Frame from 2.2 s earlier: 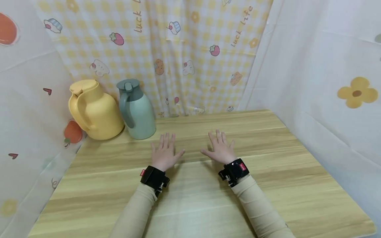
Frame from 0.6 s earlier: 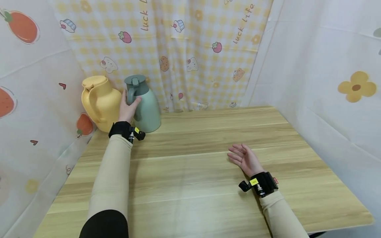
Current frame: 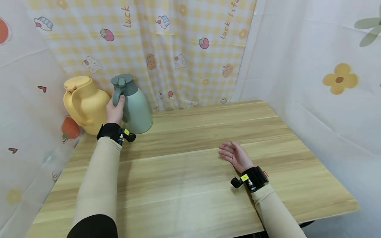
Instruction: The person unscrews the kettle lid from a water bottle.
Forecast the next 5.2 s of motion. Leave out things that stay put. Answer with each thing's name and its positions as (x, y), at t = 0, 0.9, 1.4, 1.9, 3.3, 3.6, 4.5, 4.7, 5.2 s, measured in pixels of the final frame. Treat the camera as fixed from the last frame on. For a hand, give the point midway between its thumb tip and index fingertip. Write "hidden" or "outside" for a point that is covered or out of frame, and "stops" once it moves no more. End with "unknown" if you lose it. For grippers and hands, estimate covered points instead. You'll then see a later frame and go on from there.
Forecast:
green thermos jug: (134, 108) (155, 115) (181, 127) (188, 135) stops
green jug lid with white stopper: (122, 80) (147, 86) (178, 96) (186, 103) (183, 103) stops
left hand: (117, 92) (139, 106) (167, 113) (172, 118) (171, 126) (171, 125) (170, 125) (170, 126) (168, 129)
right hand: (225, 143) (223, 144) (225, 144) (220, 133) (174, 102) (173, 103) (174, 105) stops

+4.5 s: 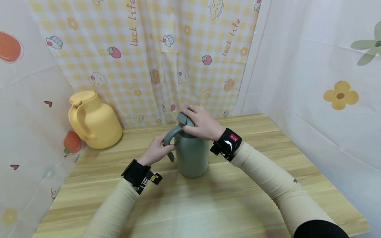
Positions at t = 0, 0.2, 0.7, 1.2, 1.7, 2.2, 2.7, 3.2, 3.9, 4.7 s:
right hand: (179, 118) (180, 119) (181, 120) (174, 118) (174, 118) (176, 117) (174, 112) (175, 115) (174, 119) (177, 123)

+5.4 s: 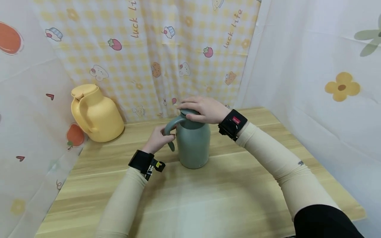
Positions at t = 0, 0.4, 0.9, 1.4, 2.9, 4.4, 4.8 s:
left hand: (174, 133) (174, 134) (174, 133) (173, 132) (172, 135) (177, 142) (207, 148)
right hand: (179, 112) (179, 109) (178, 109) (180, 110) (174, 111) (199, 128) (202, 127)

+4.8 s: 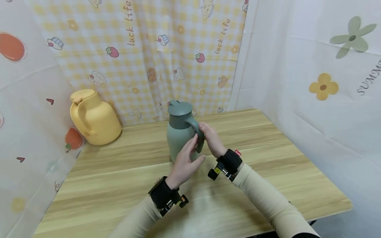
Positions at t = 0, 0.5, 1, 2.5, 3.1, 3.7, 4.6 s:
left hand: (199, 144) (183, 120) (180, 112) (184, 109) (181, 113) (174, 110) (177, 112)
right hand: (194, 126) (193, 133) stops

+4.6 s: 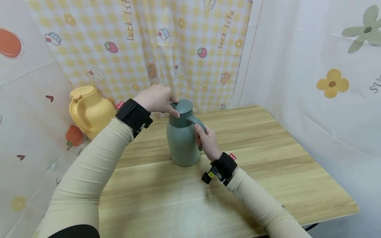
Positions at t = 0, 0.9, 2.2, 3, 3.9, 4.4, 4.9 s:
left hand: (177, 110) (176, 113) (172, 108) (185, 124) (185, 126) (180, 125) (174, 125)
right hand: (195, 132) (196, 131) (196, 107) (170, 111) (177, 111) (175, 104) (177, 104)

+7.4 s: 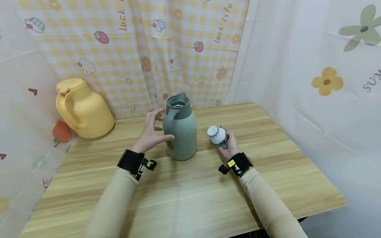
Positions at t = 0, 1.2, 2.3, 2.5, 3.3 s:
green thermos jug: (180, 131) (177, 131) (162, 138) (162, 136) (169, 114)
green jug lid with white stopper: (217, 136) (210, 144) (206, 144) stops
left hand: (167, 123) (165, 136) (159, 146) (159, 143) (165, 115)
right hand: (220, 128) (210, 145) (205, 146) stops

